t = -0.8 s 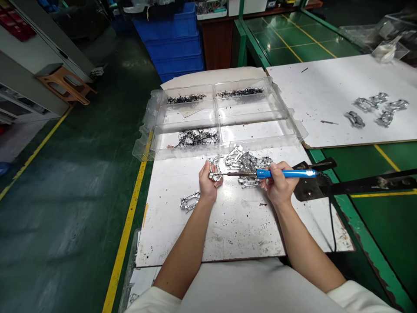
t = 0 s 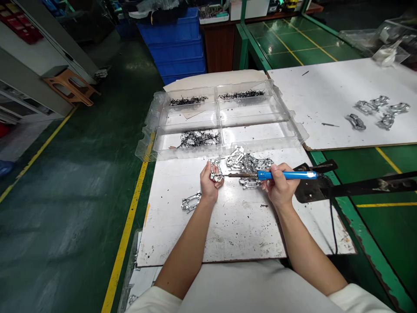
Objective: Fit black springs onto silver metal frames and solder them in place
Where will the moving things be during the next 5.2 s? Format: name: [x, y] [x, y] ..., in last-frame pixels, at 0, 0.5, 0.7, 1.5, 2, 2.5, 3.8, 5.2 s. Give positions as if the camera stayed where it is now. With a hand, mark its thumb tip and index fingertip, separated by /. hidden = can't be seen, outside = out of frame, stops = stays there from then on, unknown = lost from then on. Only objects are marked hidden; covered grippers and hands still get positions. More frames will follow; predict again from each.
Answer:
blue soldering iron: [272, 176] [290, 172] [293, 171] [299, 168] [290, 168] [284, 172] [281, 174] [279, 173]
silver metal frame: [216, 171] [209, 175] [201, 177] stops
silver metal frame: [235, 156] [235, 156] [235, 156] [230, 154] [221, 165] [219, 178] [220, 183] [220, 184]
left hand: [210, 160]/[214, 173] [218, 174]/[207, 184] [210, 179]/[200, 186] [235, 159]/[230, 161] [222, 157]/[222, 168] [219, 162]/[219, 176] [224, 167]/[219, 182] [225, 168]/[221, 182]
right hand: [273, 167]/[272, 176] [293, 163]/[290, 175] [298, 161]/[293, 173] [314, 162]/[304, 170] [303, 161]/[294, 169] [293, 163]/[290, 174] [287, 165]/[288, 177] [284, 164]/[286, 176]

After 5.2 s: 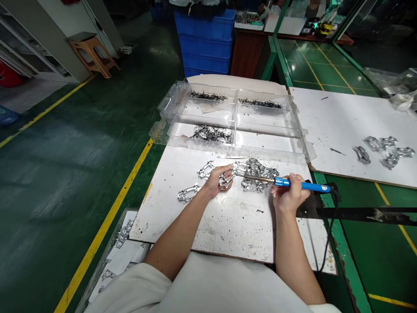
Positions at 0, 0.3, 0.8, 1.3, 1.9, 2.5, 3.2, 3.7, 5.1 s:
blue soldering iron: [283, 182] [283, 182] [282, 182] [283, 182] [281, 184] [279, 183] [279, 183] [279, 183] [301, 184]
silver metal frame: [225, 179] [225, 179] [225, 179] [226, 179] [224, 166] [224, 167] [225, 167] [225, 166] [206, 170]
left hand: [233, 166]/[226, 178] [233, 166]/[226, 178] [233, 165]/[226, 178] [233, 165]/[225, 178] [219, 156]/[224, 168] [220, 157]/[225, 168] [221, 157]/[225, 168] [219, 157]/[225, 168] [243, 175]/[245, 170]
right hand: [290, 174]/[289, 187] [290, 175]/[290, 187] [290, 174]/[290, 186] [291, 174]/[290, 187] [289, 176]/[285, 187] [284, 176]/[281, 186] [284, 175]/[281, 186] [285, 175]/[282, 186] [311, 179]/[303, 187]

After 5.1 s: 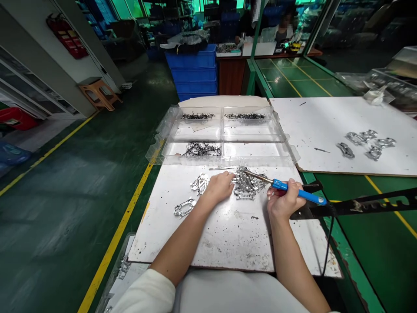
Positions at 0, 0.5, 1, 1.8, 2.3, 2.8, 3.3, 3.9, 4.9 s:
blue soldering iron: [284, 186] [283, 186] [277, 185] [270, 185] [270, 185] [269, 185] [269, 185] [269, 185] [274, 186]
silver metal frame: [235, 178] [222, 166] [217, 183] [218, 188] [218, 189] [217, 189] [218, 189] [217, 189] [217, 184]
left hand: [234, 184]/[236, 179] [228, 170]/[220, 174] [218, 169]/[217, 180] [222, 176]/[216, 188] [221, 177]/[216, 188] [222, 176]/[216, 188] [222, 177]/[217, 188] [222, 176]/[216, 188] [218, 172]/[216, 184]
right hand: [290, 179]/[286, 188] [290, 179]/[287, 188] [284, 178]/[280, 187] [274, 176]/[274, 187] [273, 177]/[275, 187] [273, 177]/[276, 188] [273, 177]/[275, 188] [273, 177]/[274, 188] [277, 177]/[278, 187]

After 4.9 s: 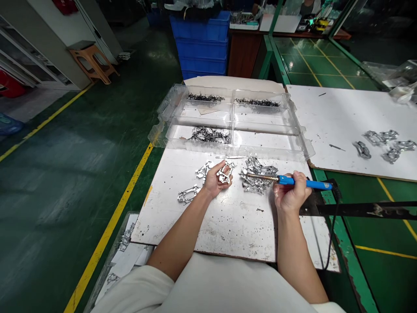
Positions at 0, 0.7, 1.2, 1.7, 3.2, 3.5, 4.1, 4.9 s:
blue soldering iron: [287, 181] [282, 181] [280, 180] [280, 180] [279, 180] [281, 181] [301, 181] [309, 183]
silver metal frame: [225, 173] [224, 166] [224, 167] [224, 166] [225, 166] [225, 165] [225, 174] [226, 181]
left hand: [227, 161]/[224, 174] [218, 156]/[222, 164] [219, 157]/[224, 165] [218, 157]/[224, 165] [218, 157]/[224, 165] [220, 157]/[224, 165] [234, 173]/[230, 173] [250, 170]/[248, 171]
right hand: [293, 172]/[291, 182] [289, 173]/[284, 184] [286, 173]/[283, 184] [285, 173]/[282, 184] [284, 173]/[283, 184] [288, 173]/[285, 185] [315, 177]/[305, 186] [323, 179]/[312, 186]

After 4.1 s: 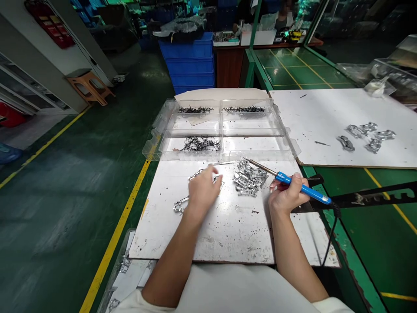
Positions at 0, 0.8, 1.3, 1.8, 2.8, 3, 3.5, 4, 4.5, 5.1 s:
blue soldering iron: [288, 180] [295, 181] [290, 179] [283, 179] [276, 180] [275, 180] [276, 180] [276, 180] [271, 181] [269, 182]
silver metal frame: [218, 181] [221, 187] [222, 191] stops
silver metal frame: hidden [236, 169] [226, 164] [220, 180] [221, 183] [220, 183] [220, 184] [220, 183] [216, 171] [217, 170]
left hand: [226, 178]/[222, 179] [239, 174]/[238, 175] [232, 169]/[228, 171] [221, 166]/[221, 178] [225, 171]/[221, 183] [225, 171]/[221, 183] [225, 171]/[220, 183] [224, 170]/[219, 182] [210, 163]/[216, 170] [210, 163]/[215, 170]
right hand: [299, 175]/[292, 184] [307, 176]/[299, 184] [301, 174]/[295, 182] [289, 172]/[285, 180] [281, 172]/[281, 181] [281, 171]/[280, 181] [281, 171]/[280, 181] [282, 171]/[281, 181] [280, 174]/[276, 182] [275, 174]/[271, 184]

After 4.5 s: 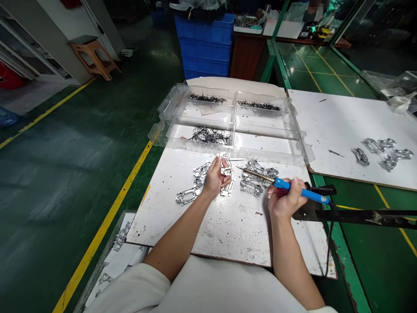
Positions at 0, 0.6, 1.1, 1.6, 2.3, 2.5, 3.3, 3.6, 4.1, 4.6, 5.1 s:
blue soldering iron: [284, 184] [281, 185] [280, 186] [281, 185] [285, 185] [304, 188] [313, 188] [305, 188] [286, 185] [283, 184] [282, 184]
silver metal frame: hidden hidden hidden hidden hidden hidden [254, 164] [232, 162] [223, 178] [224, 180] [223, 181]
left hand: [221, 157]/[225, 165] [220, 157]/[224, 165] [220, 158]/[224, 165] [220, 157]/[224, 165] [222, 159]/[224, 168] [233, 170]/[222, 176] [255, 171]/[255, 168] [235, 155]/[231, 166] [229, 163]/[224, 177] [232, 166]/[224, 179] [233, 167]/[225, 179]
right hand: [296, 179]/[289, 186] [290, 178]/[283, 188] [288, 179]/[283, 187] [288, 178]/[283, 187] [295, 180]/[289, 188] [316, 185]/[306, 190] [328, 188]/[315, 193] [320, 185]/[310, 190] [296, 177]/[289, 185] [290, 176]/[287, 185] [290, 176]/[285, 185]

